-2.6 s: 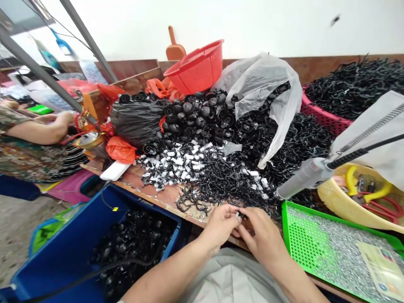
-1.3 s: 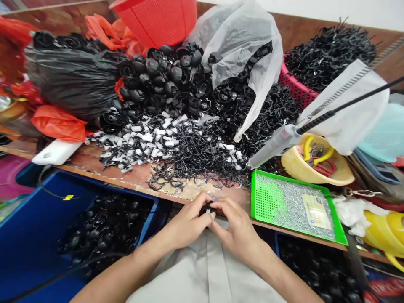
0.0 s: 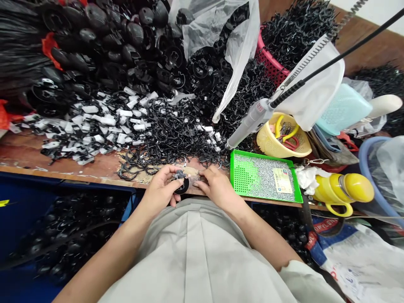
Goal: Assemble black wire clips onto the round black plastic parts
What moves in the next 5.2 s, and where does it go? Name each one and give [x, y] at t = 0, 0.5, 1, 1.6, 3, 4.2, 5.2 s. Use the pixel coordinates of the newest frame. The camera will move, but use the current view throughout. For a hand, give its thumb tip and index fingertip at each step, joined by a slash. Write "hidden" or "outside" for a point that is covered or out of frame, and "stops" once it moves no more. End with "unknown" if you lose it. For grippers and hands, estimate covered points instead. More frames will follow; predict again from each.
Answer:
round black plastic shell: [182, 184] [189, 188] [184, 187] [190, 189] [164, 184] [176, 182] [180, 178]
small white and black plastic insert: [180, 175] hidden hidden hidden [163, 180] [175, 180] [179, 176]
left hand: [186, 180]/[182, 174] [195, 189]/[191, 181] [190, 186]/[183, 178] [194, 186]/[191, 179] [162, 173]/[162, 172] [174, 173]/[171, 171] [179, 169]/[177, 170]
right hand: [196, 183]/[198, 176] [190, 197]/[191, 182] [205, 177]/[200, 176] [198, 170]/[203, 176] [186, 165]/[183, 163] [196, 179]/[192, 177] [205, 174]/[201, 175]

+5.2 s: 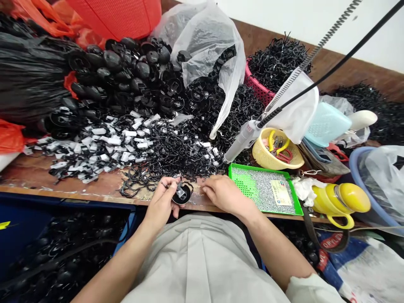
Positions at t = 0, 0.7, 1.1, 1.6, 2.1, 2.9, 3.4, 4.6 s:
round black plastic shell: [182, 194] [186, 196] [188, 197] [189, 196] [189, 196] [189, 196] [185, 194] [165, 233]
small white and black plastic insert: [181, 192] [185, 194] [188, 195] [189, 194] [188, 194] [186, 194] [183, 192] [163, 229]
right hand: [205, 189]/[202, 190] [196, 201]/[194, 199] [195, 200]/[193, 196] [196, 201]/[193, 195] [191, 205]/[192, 207] [195, 218]/[190, 218] [192, 215]/[190, 217] [207, 146]/[202, 142]

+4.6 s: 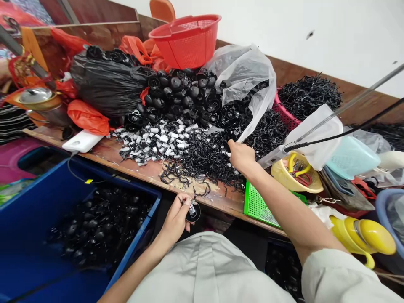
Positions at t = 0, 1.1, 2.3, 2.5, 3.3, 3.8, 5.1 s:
round black plastic shell: [193, 212] [214, 204] [211, 204] [210, 203] [214, 202] [213, 203] [215, 211]
small white and black plastic insert: [192, 209] [214, 201] [211, 202] [209, 200] hidden hidden hidden
black wire clip: hidden hidden [226, 185] [223, 189] [223, 196] [219, 202] hidden
left hand: [190, 201]/[191, 202] [215, 193]/[211, 194] [212, 191]/[210, 194] [211, 189]/[208, 193] [206, 187]/[217, 194] [220, 204]/[216, 193] [221, 219]/[220, 208]
right hand: [234, 154]/[229, 149] [223, 196]/[222, 204] [233, 181]/[224, 179] [227, 184]/[221, 181] [223, 205]/[222, 180] [218, 214]/[214, 188] [222, 212]/[221, 213]

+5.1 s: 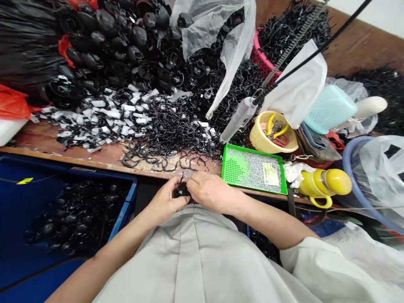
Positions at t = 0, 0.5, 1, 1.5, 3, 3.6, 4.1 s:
round black plastic shell: [182, 191] [195, 175] [219, 173] [212, 168] [217, 171] [222, 175] [221, 176]
gray electric screwdriver: [239, 119] [239, 119] [239, 119] [264, 121] [265, 145] [272, 148] [302, 150]
left hand: [189, 198]/[188, 187] [202, 174]/[194, 165] [224, 171]/[214, 166] [217, 165]/[207, 162] [225, 168]/[216, 167] [222, 164]/[218, 168] [222, 163]/[218, 168]
right hand: [190, 191]/[190, 192] [233, 159]/[228, 165] [249, 142]/[253, 128] [245, 142]/[251, 126] [232, 154]/[232, 152] [249, 154]/[252, 150] [267, 151]/[264, 142]

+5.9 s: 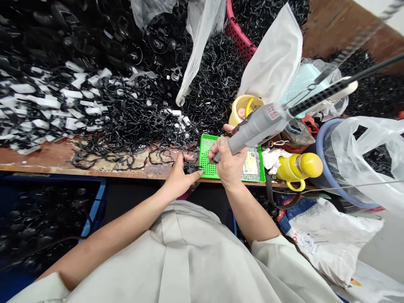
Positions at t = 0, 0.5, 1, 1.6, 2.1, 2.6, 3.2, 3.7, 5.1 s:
gray electric screwdriver: [252, 131] [251, 144] [256, 134] [230, 131] [225, 141] [207, 132] [198, 113] stops
right hand: [222, 140]/[226, 128] [224, 150]/[228, 146] [224, 139]/[224, 128] [197, 140]/[202, 136] [199, 149]/[202, 138] [182, 146]/[195, 132] [201, 153]/[205, 139] [140, 157]/[137, 153] [134, 152]/[128, 151]

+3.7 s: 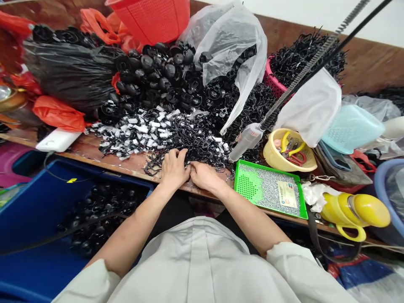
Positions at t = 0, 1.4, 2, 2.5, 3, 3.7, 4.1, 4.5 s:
left hand: [187, 165]/[186, 152] [173, 167]/[176, 155] [188, 174]/[190, 170] [186, 171]/[188, 167] [201, 170]/[201, 171] [210, 174]/[207, 176] [215, 176]/[212, 181] [222, 174]/[215, 182]
right hand: [193, 170]/[189, 166] [187, 165]/[182, 164] [207, 172]/[198, 164] [217, 173]/[213, 170] [213, 180]/[208, 174] [214, 179]/[212, 178] [215, 185]/[211, 181] [215, 189]/[211, 185]

